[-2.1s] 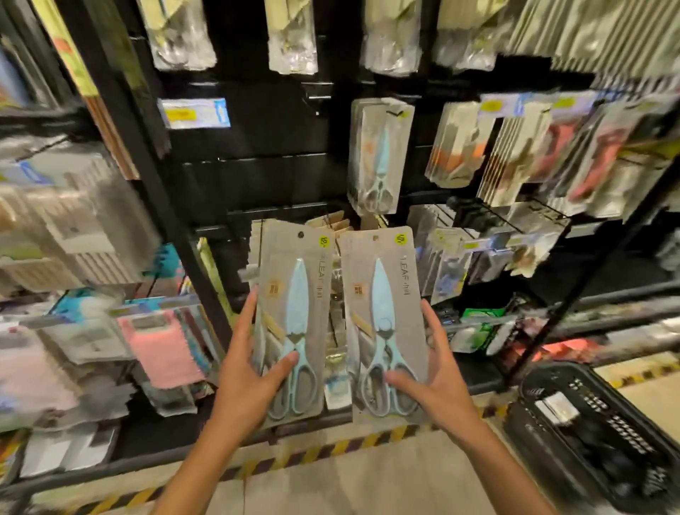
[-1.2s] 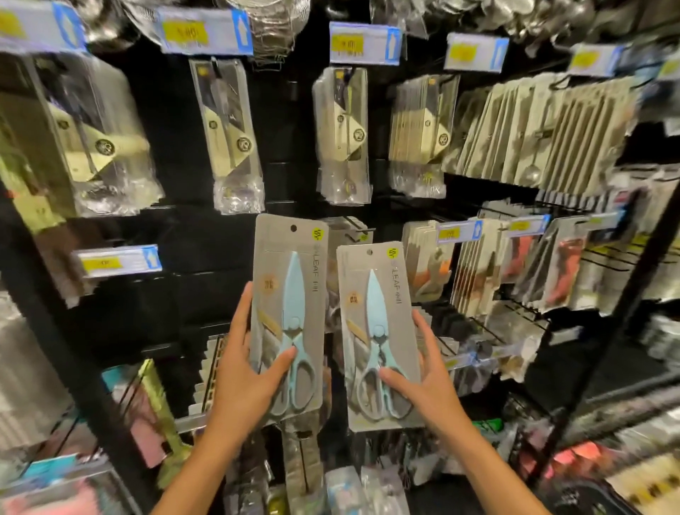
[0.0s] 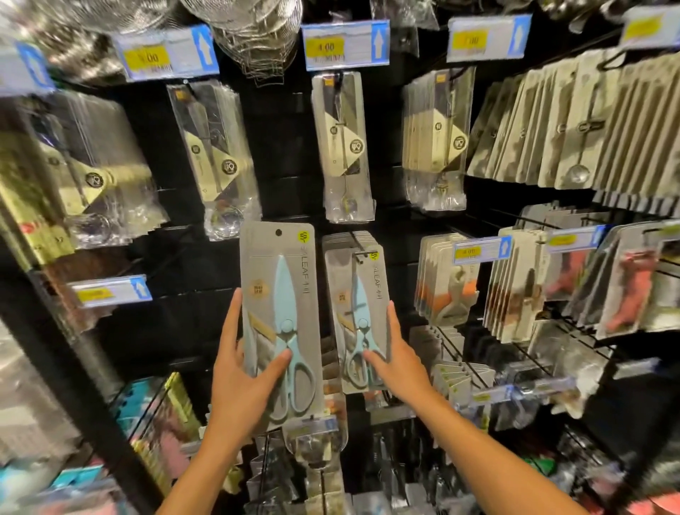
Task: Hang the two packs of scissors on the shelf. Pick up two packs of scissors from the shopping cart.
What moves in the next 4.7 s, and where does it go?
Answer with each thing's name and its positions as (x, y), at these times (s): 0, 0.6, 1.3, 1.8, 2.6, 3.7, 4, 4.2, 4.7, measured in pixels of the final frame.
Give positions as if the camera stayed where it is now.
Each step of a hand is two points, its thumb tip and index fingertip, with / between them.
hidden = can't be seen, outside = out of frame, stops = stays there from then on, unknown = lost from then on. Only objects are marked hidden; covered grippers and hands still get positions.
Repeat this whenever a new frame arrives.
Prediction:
pack of mint-blue kitchen scissors: (359, 319) (353, 306) (353, 306) hidden hidden hidden hidden hidden hidden
pack of mint-blue kitchen scissors: (282, 321) (271, 314) (325, 344) (365, 344) (365, 323) (348, 306) hidden hidden hidden
left hand: (294, 351)/(238, 289) (283, 345)/(226, 284) (330, 357)/(275, 294) (366, 352)/(320, 289) (368, 333)/(330, 276) outside outside outside unknown
right hand: (361, 349)/(393, 301) (355, 354)/(374, 318) (347, 410)/(365, 347) (380, 404)/(400, 347) (378, 386)/(397, 324) outside outside outside outside

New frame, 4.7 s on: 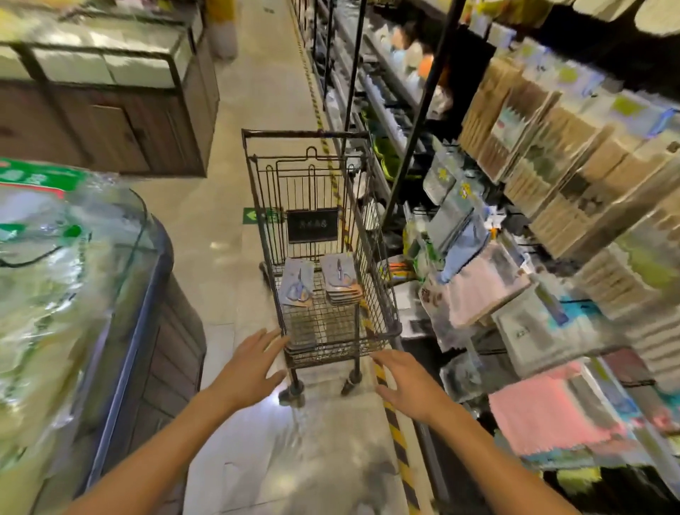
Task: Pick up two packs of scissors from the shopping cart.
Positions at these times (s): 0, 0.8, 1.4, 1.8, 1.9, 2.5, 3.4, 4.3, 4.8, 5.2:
pack of blue-handled steel scissors: (340, 274) (340, 274) (340, 274) (340, 275) (341, 278) (339, 274) (311, 290) (302, 285) (300, 284) (297, 265)
left hand: (287, 370)/(286, 334) (340, 273)/(325, 268) (317, 282)/(308, 281) (316, 296)/(310, 286) (316, 296)/(310, 287) (312, 290)/(307, 278) (311, 280)/(296, 265) (304, 278)/(289, 260) (303, 277)/(288, 260) (302, 256)/(287, 237)
right hand: (375, 384)/(372, 349) (379, 286)/(372, 267) (351, 286)/(351, 277) (343, 273)/(349, 273) (342, 275)/(352, 275) (346, 273)/(352, 269) (339, 272)/(344, 268) (339, 282)/(354, 268) (339, 275)/(342, 271) (346, 260)/(352, 248)

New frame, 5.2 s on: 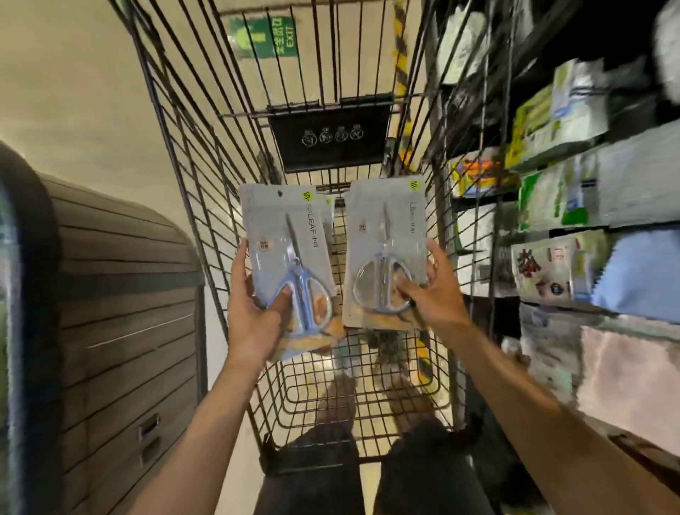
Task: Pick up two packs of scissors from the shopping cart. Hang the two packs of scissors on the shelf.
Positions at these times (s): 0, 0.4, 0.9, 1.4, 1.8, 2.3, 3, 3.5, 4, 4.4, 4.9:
pack of blue-handled steel scissors: (291, 271) (322, 364) outside hidden hidden hidden hidden hidden hidden hidden hidden
pack of blue-handled steel scissors: (386, 253) (483, 393) outside hidden hidden hidden hidden hidden hidden hidden hidden
left hand: (292, 291)/(253, 240) (306, 385)/(249, 292) outside unknown
right hand: (396, 278)/(413, 242) (481, 413)/(541, 339) outside unknown

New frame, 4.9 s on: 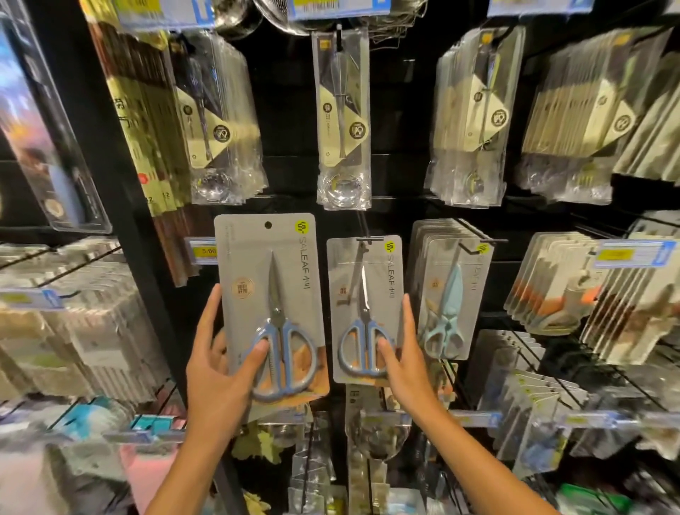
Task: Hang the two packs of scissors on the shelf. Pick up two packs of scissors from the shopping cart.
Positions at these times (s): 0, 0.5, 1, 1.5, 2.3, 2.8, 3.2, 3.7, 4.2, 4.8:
pack of blue-handled steel scissors: (273, 313) (271, 288) (268, 283) (288, 293) (361, 316) (364, 306) (365, 283) (369, 266) (366, 271) hidden
pack of blue-handled steel scissors: (365, 309) (361, 276) (352, 258) (352, 258) (352, 258) (352, 258) hidden hidden hidden hidden
left hand: (269, 345)/(217, 287) (264, 321)/(214, 263) (263, 316)/(216, 261) (284, 329)/(236, 268) (353, 347)/(320, 277) (357, 332)/(323, 272) (358, 312)/(331, 252) (351, 320)/(334, 269) (237, 463)/(239, 409) outside
right hand: (381, 336)/(407, 295) (373, 296)/(396, 263) (345, 326)/(360, 288) (323, 357)/(344, 301) (377, 378)/(405, 329) (373, 372)/(405, 320) (367, 336)/(399, 286) (366, 336)/(391, 295) (289, 437)/(278, 400) outside

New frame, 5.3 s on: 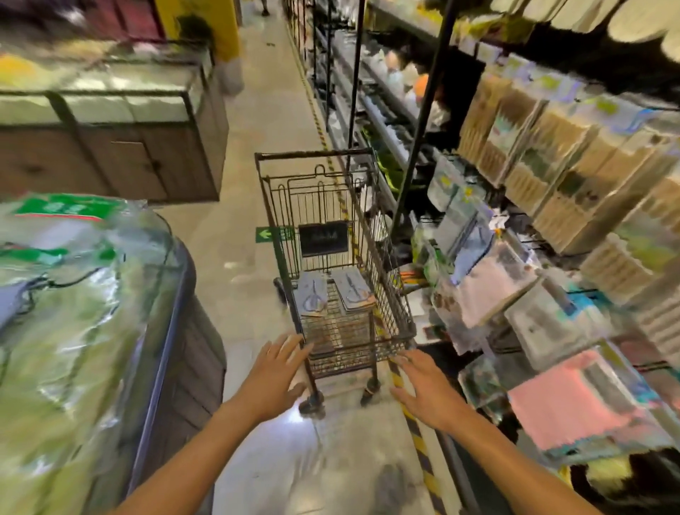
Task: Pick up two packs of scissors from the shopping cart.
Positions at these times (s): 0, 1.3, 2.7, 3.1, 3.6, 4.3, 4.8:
pack of blue-handled steel scissors: (353, 288) (353, 288) (348, 283) (345, 279) (328, 288) (316, 284) (317, 278)
left hand: (304, 387)/(309, 345) (341, 292)/(328, 286) (333, 301)/(326, 295) (340, 281)/(318, 274) (326, 289)/(312, 273) (318, 287)/(302, 269) (319, 281)/(303, 263)
right hand: (390, 387)/(393, 354) (372, 285)/(374, 280) (355, 288)/(358, 286) (356, 287)/(355, 285) (352, 285)/(358, 281) (356, 301)/(365, 282) (353, 286)/(356, 278)

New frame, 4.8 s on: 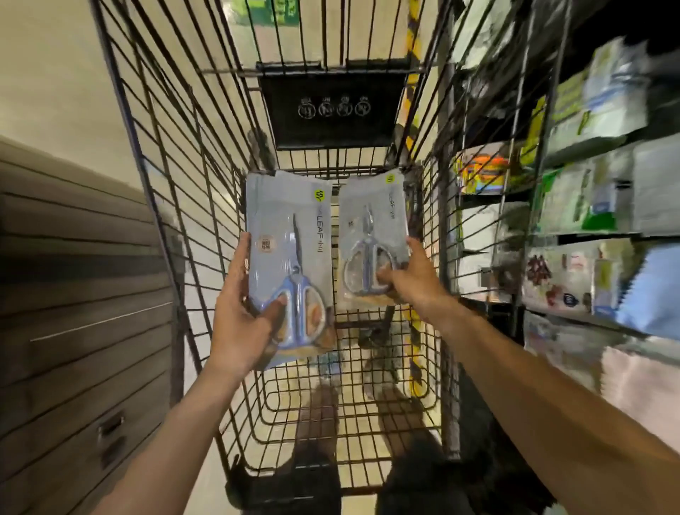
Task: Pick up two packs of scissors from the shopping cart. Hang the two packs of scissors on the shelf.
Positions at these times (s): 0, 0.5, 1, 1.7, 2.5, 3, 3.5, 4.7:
pack of blue-handled steel scissors: (290, 268) (324, 371) hidden hidden hidden hidden hidden hidden
pack of blue-handled steel scissors: (373, 239) (545, 448) outside hidden hidden hidden hidden hidden
left hand: (287, 302)/(248, 238) (281, 452)/(200, 268) unknown
right hand: (379, 273)/(393, 241) outside/(653, 430) outside unknown

